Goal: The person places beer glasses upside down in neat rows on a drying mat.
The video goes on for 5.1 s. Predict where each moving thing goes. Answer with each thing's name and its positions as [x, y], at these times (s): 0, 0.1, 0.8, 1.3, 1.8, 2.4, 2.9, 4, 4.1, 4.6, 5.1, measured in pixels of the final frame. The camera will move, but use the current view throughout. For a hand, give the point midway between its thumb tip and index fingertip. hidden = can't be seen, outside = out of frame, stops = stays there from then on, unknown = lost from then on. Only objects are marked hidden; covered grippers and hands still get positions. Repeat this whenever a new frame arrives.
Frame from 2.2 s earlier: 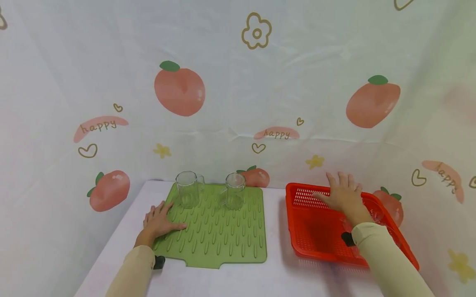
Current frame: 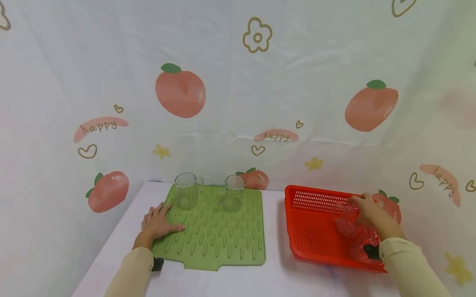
clear glass beer mug: [351, 214] [348, 213] [327, 204] [316, 197] [298, 195] [274, 192] [255, 199] [222, 212] [219, 213] [207, 217] [196, 222]

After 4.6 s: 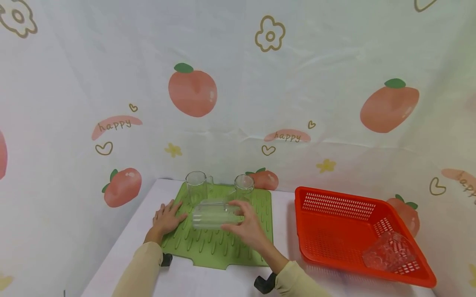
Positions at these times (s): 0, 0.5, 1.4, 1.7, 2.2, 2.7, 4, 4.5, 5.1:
clear glass beer mug: [216, 216] [205, 220] [198, 215] [195, 214] [194, 211] [194, 213] [189, 214] [189, 214] [194, 216]
left hand: [181, 209] [180, 209] [169, 199] [168, 195] [177, 204] [179, 206] [184, 207] [182, 201] [166, 197]
right hand: [222, 216] [211, 220] [204, 216] [202, 215] [202, 213] [203, 213] [191, 218] stops

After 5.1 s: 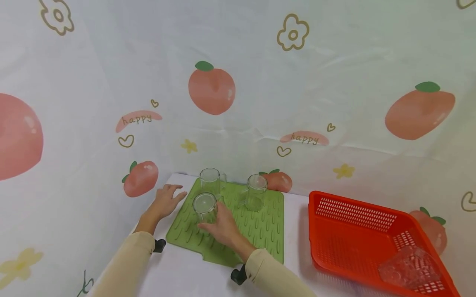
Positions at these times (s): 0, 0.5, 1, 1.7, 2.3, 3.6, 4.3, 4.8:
left hand: [181, 191] [183, 203] stops
right hand: [200, 215] [198, 213] [196, 212] [197, 216] [199, 215] [225, 214] [263, 206] [299, 205]

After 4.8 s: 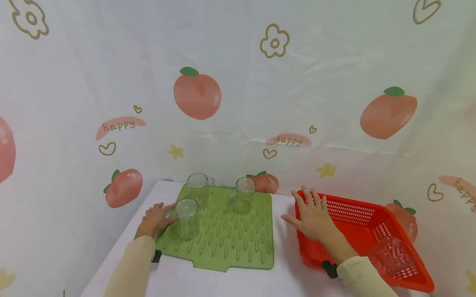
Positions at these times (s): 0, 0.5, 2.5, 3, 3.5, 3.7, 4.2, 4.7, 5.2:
clear glass beer mug: [388, 257] [388, 257] hidden [358, 239] [346, 226] [341, 221] [326, 211] [308, 204] [287, 204]
right hand: [287, 205] [322, 210] unknown

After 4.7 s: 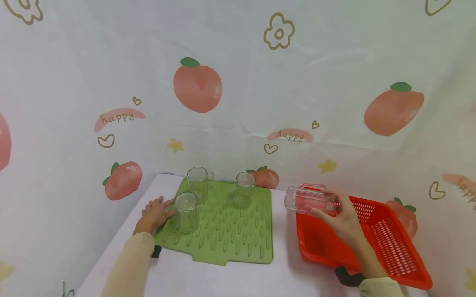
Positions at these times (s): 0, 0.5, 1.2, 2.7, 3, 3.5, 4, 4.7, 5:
clear glass beer mug: [310, 201] [289, 202] [265, 208] [242, 218] [242, 219] [241, 222] [237, 226] [241, 222] [244, 220]
left hand: [171, 206] [170, 206] [170, 205] [224, 202] [232, 214] [226, 215] [232, 221] [210, 185] [181, 175]
right hand: [318, 202] [296, 203] [271, 210] [246, 222] [246, 225] [246, 226] [238, 232] [238, 228] [242, 227]

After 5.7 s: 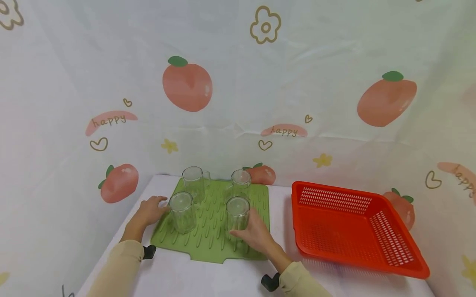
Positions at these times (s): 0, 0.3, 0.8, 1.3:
left hand: [164, 204] [164, 210] [164, 211] [159, 195]

